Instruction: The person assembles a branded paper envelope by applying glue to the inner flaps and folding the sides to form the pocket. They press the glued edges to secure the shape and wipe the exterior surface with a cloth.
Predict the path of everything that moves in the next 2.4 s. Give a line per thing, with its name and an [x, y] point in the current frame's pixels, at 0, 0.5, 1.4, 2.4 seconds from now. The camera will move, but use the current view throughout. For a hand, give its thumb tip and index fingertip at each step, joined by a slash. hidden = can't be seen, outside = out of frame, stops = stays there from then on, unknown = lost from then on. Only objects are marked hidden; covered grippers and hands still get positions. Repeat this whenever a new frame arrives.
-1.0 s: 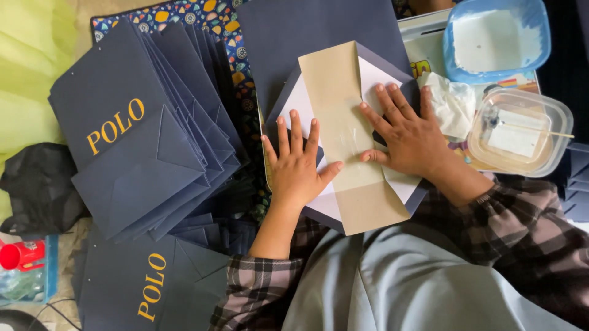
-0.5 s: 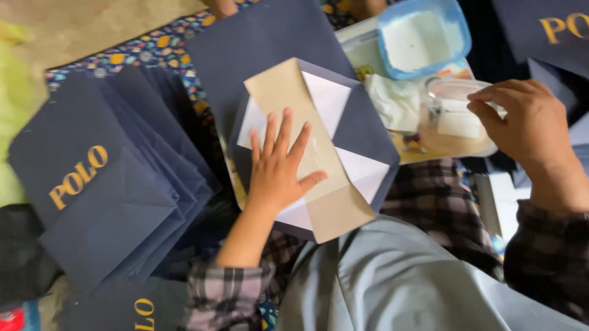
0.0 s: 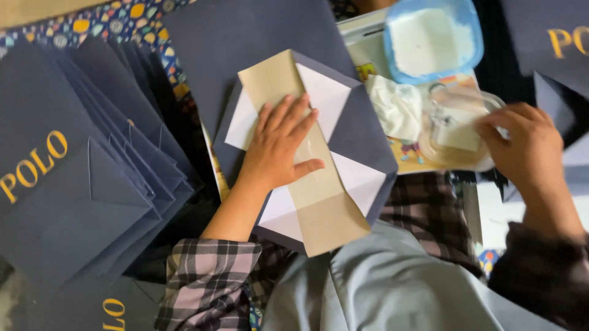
thin wooden glue applicator stick: [471, 123] [355, 82] [306, 65] [336, 74]
right hand: [484, 125]/[484, 121] [373, 82]/[376, 86] [333, 59]/[338, 70] [367, 54]/[373, 72]

